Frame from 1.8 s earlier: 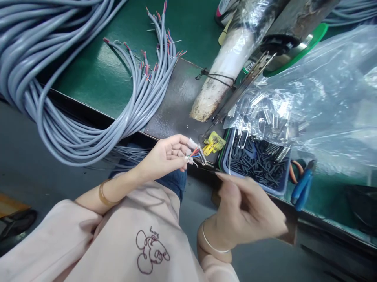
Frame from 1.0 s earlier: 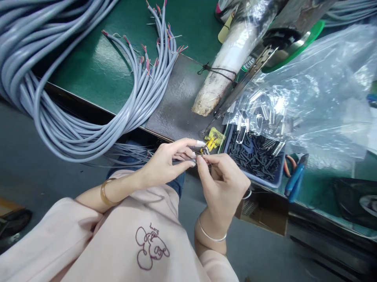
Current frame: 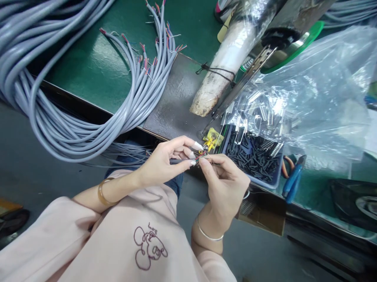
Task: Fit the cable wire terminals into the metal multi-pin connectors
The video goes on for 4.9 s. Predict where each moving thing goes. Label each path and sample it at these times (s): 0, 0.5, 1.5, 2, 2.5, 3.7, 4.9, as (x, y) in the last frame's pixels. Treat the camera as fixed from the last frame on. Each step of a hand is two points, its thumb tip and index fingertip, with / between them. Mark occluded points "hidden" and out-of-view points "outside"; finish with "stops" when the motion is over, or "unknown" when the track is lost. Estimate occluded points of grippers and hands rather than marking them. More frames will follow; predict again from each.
gray cable with colored wire ends: (188, 157) (189, 158) (184, 149) (185, 136) (187, 132) (186, 135) (182, 142)
metal multi-pin connector: (203, 152) (202, 153) (199, 146) (199, 132) (203, 128) (201, 127) (197, 135)
left hand: (196, 166)/(201, 153) (204, 164)/(195, 159) (198, 156)/(187, 151) (198, 142)/(187, 139) (199, 135)/(190, 135) (199, 139)/(190, 136) (192, 148)/(184, 144)
right hand: (200, 157)/(197, 161) (203, 160)/(202, 166) (203, 160)/(206, 162) (202, 148)/(205, 152) (206, 142)/(208, 147) (204, 141)/(205, 146) unknown

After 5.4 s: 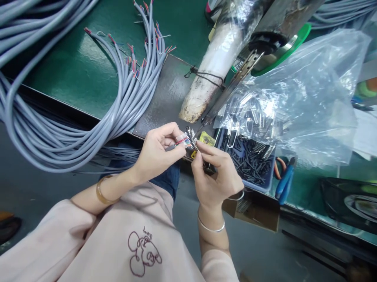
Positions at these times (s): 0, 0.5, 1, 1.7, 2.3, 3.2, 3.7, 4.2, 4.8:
gray cable with colored wire ends: (176, 143) (176, 142) (176, 143) (175, 144) (176, 140) (177, 140) (177, 151) (172, 153) (177, 142)
metal multi-pin connector: (191, 138) (192, 136) (192, 136) (191, 137) (194, 134) (195, 135) (194, 147) (189, 147) (194, 136)
left hand: (187, 148)/(179, 146) (189, 146)/(181, 144) (190, 145)/(181, 145) (188, 146)/(180, 144) (192, 142)/(182, 139) (195, 145)/(182, 141) (188, 156)/(183, 154) (185, 158)/(177, 156) (190, 146)/(183, 146)
right hand: (195, 152)/(195, 159) (195, 150)/(197, 156) (195, 150)/(197, 156) (194, 151)/(196, 158) (195, 147)/(196, 152) (192, 145)/(194, 151) (201, 156)/(200, 153) (229, 172)/(256, 171) (193, 149)/(195, 157)

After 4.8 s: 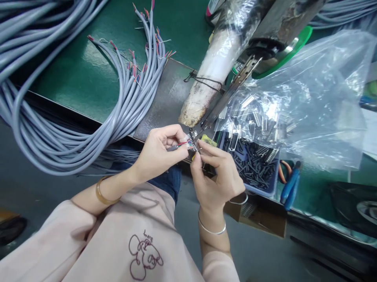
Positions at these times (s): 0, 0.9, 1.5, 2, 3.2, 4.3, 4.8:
gray cable with colored wire ends: (177, 146) (176, 159) (159, 214) (166, 174) (176, 148) (176, 143) (174, 147)
metal multi-pin connector: (194, 140) (195, 160) (183, 200) (184, 172) (192, 146) (191, 139) (190, 144)
left hand: (190, 150)/(183, 150) (192, 164)/(180, 160) (176, 234)/(165, 214) (187, 185)/(171, 174) (195, 154)/(179, 151) (191, 148)/(178, 145) (190, 152)/(179, 149)

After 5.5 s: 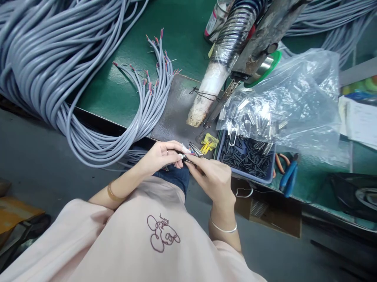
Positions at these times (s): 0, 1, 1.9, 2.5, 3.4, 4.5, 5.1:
gray cable with colored wire ends: (180, 156) (182, 156) (185, 158) (180, 156) (187, 142) (187, 140) (187, 145)
metal multi-pin connector: (195, 150) (194, 150) (198, 150) (195, 147) (196, 135) (197, 135) (198, 140)
small black sleeve: hidden (249, 145) (196, 158) hidden hidden hidden hidden
left hand: (186, 160)/(188, 153) (196, 158)/(186, 158) (194, 163)/(192, 158) (192, 158)/(188, 156) (195, 142)/(186, 142) (196, 142)/(187, 141) (199, 147)/(189, 147)
right hand: (188, 161)/(185, 156) (246, 142)/(248, 150) (199, 159)/(196, 162) (206, 156)/(207, 157) (202, 146)/(204, 150) (200, 142)/(201, 146) (203, 146)/(202, 152)

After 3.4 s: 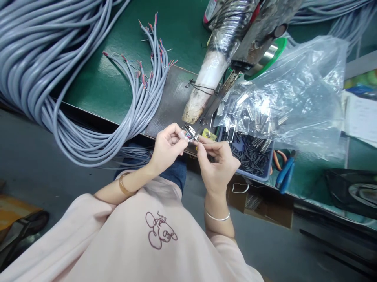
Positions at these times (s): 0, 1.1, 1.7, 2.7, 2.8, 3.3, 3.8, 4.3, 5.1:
gray cable with red wire ends: hidden hidden hidden hidden hidden (122, 133) (126, 132) (102, 128) (56, 176)
metal multi-pin connector: hidden hidden hidden hidden hidden hidden hidden (244, 140) (261, 152)
left hand: (190, 140)/(181, 140) (191, 140)/(182, 139) (194, 146)/(184, 145) (173, 155)/(174, 158) (155, 130)/(155, 124) (125, 134)/(128, 129) (135, 160)/(119, 148) (93, 150)/(98, 134) (149, 117)/(150, 118)
right hand: (197, 144)/(199, 149) (196, 140)/(196, 145) (199, 144)/(198, 151) (278, 177)/(269, 158) unknown

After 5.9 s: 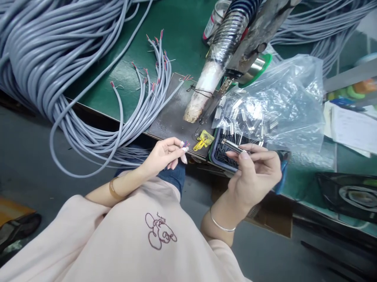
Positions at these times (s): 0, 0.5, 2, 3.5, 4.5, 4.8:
gray cable with red wire ends: (180, 150) (184, 145) (186, 156) (182, 145) (185, 137) (186, 136)
metal multi-pin connector: (233, 146) (214, 141) (193, 145) (212, 146) (199, 139) (199, 137)
left hand: (195, 151)/(183, 149) (193, 148)/(187, 150) (191, 160)/(190, 162) (193, 149)/(184, 150) (198, 140)/(185, 140) (197, 138)/(186, 139)
right hand: (239, 150)/(245, 160) (216, 147)/(216, 151) (191, 156)/(194, 155) (213, 157)/(211, 156) (200, 145)/(200, 152) (199, 143)/(198, 149)

